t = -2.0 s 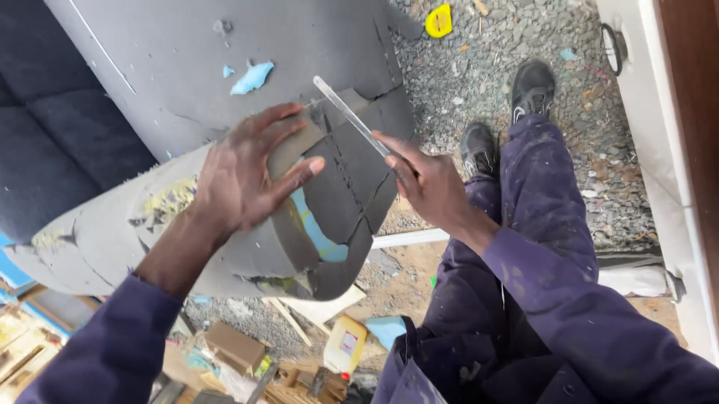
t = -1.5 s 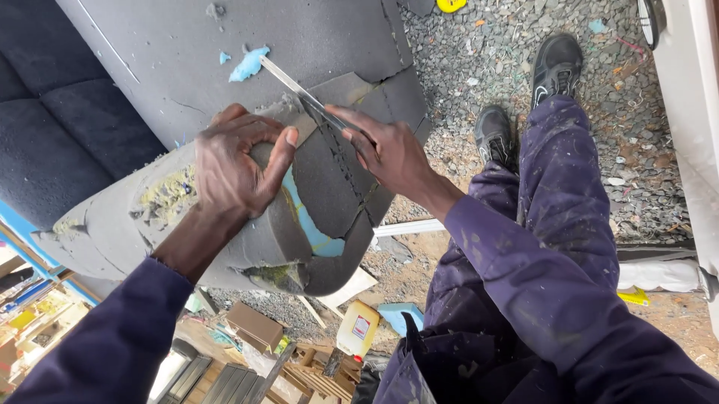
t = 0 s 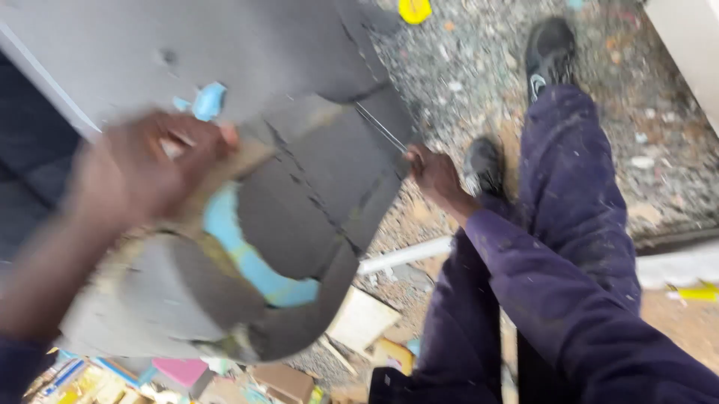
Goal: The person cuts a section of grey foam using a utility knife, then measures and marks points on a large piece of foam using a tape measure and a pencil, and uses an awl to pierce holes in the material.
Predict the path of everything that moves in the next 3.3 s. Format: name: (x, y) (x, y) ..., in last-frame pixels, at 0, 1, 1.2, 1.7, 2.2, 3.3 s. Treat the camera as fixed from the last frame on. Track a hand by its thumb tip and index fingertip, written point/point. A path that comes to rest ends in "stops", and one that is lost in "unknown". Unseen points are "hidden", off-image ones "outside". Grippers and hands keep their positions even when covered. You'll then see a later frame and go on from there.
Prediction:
thin metal cutting blade: (384, 130) (365, 104) (364, 106) (355, 101) (363, 109) (411, 186)
left hand: (230, 133)/(223, 142) (331, 43)/(333, 21) (333, 43)/(335, 16) (338, 40)/(343, 16) (336, 26)/(330, 30) (269, 343)/(265, 279)
right hand: (409, 154)/(406, 149) (398, 134)/(384, 110) (404, 138)/(383, 109) (373, 110)/(361, 99) (380, 120)/(367, 108) (420, 196)/(412, 177)

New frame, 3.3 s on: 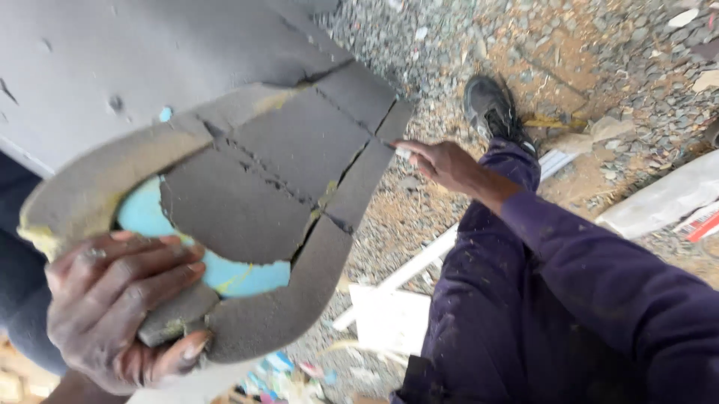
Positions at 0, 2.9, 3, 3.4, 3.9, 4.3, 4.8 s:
left hand: (204, 340)/(201, 272) outside outside outside outside outside outside

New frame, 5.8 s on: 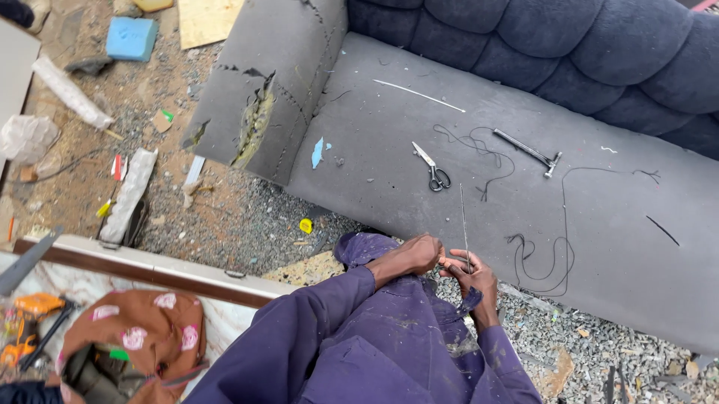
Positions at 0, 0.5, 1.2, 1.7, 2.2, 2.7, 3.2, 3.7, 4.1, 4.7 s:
thin metal cutting blade: (464, 228) (497, 226) (510, 290) (508, 288) (476, 270) (435, 239) (372, 213) (328, 237) (326, 237) (286, 222)
left hand: (438, 259)/(435, 262) (455, 263)/(452, 263) (446, 265)/(449, 249) (459, 286)/(460, 273) (482, 280)/(472, 277) (432, 227)/(431, 235) (357, 194)/(359, 196) (316, 227)/(319, 230) (292, 228)/(297, 228) (246, 222)/(252, 224)
right hand: (445, 265)/(451, 252) (461, 253)/(468, 245) (492, 318)/(494, 316) (495, 321)/(494, 317) (479, 305)/(470, 296) (440, 254)/(436, 264) (377, 215)/(379, 231) (312, 242)/(337, 254) (328, 241)/(347, 252) (282, 228)/(291, 232)

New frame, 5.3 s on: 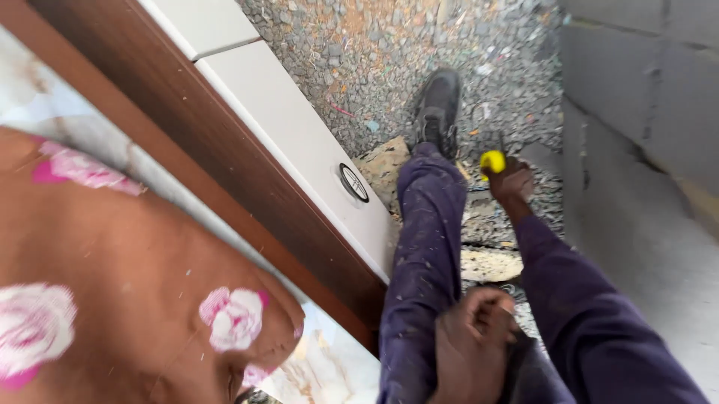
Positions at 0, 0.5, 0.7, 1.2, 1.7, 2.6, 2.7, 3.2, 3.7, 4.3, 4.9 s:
thin metal cutting blade: (501, 148) (569, 239) (510, 295) hidden hidden hidden hidden hidden hidden hidden hidden
yellow tape measure: (492, 163) (549, 295) outside hidden hidden hidden hidden hidden hidden hidden hidden
left hand: (509, 304)/(513, 305) (624, 334)/(529, 239) unknown
right hand: (481, 166)/(506, 166) (512, 286)/(539, 230) outside/(519, 265) unknown

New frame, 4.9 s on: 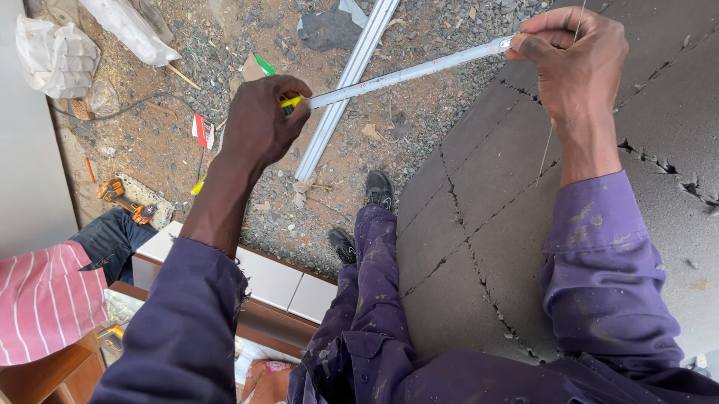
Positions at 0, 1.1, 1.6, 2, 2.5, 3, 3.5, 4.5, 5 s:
thin metal cutting blade: (563, 90) (488, 79) (499, 123) outside outside outside outside outside outside
yellow tape measure: (290, 102) (411, 99) (349, 155) (127, 381) outside outside outside outside outside
left hand: (309, 102)/(309, 99) (433, 100)/(425, 85) (367, 158)/(360, 149) (181, 334)/(199, 321) outside/(162, 398) outside outside outside outside
right hand: (520, 31)/(524, 30) (429, 102)/(431, 83) (442, 136)/(440, 119) outside outside outside outside outside outside

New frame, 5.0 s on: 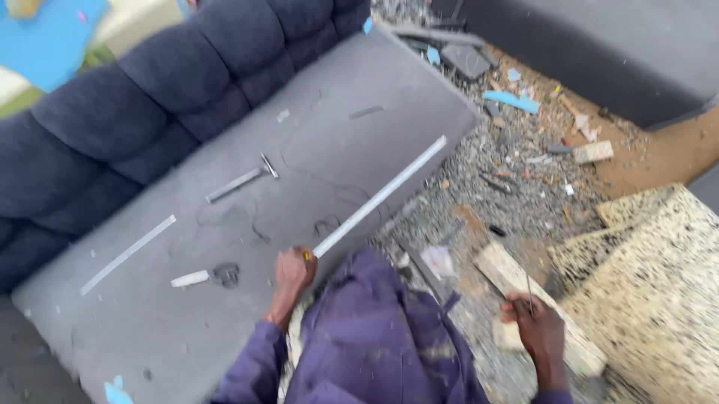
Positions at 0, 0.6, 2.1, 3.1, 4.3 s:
thin metal cutting blade: (529, 295) (543, 185) (464, 50) (468, 37) (412, 30)
yellow tape measure: (307, 257) (345, 197) (325, 69) (324, 66) (319, 66)
left hand: (310, 255)/(310, 262) (350, 199)/(351, 206) (326, 69)/(331, 75) (326, 68)/(326, 70) (321, 62)/(321, 71)
right hand: (517, 298)/(509, 300) (528, 178)/(535, 206) (468, 47)/(469, 67) (469, 31)/(468, 50) (414, 28)/(416, 40)

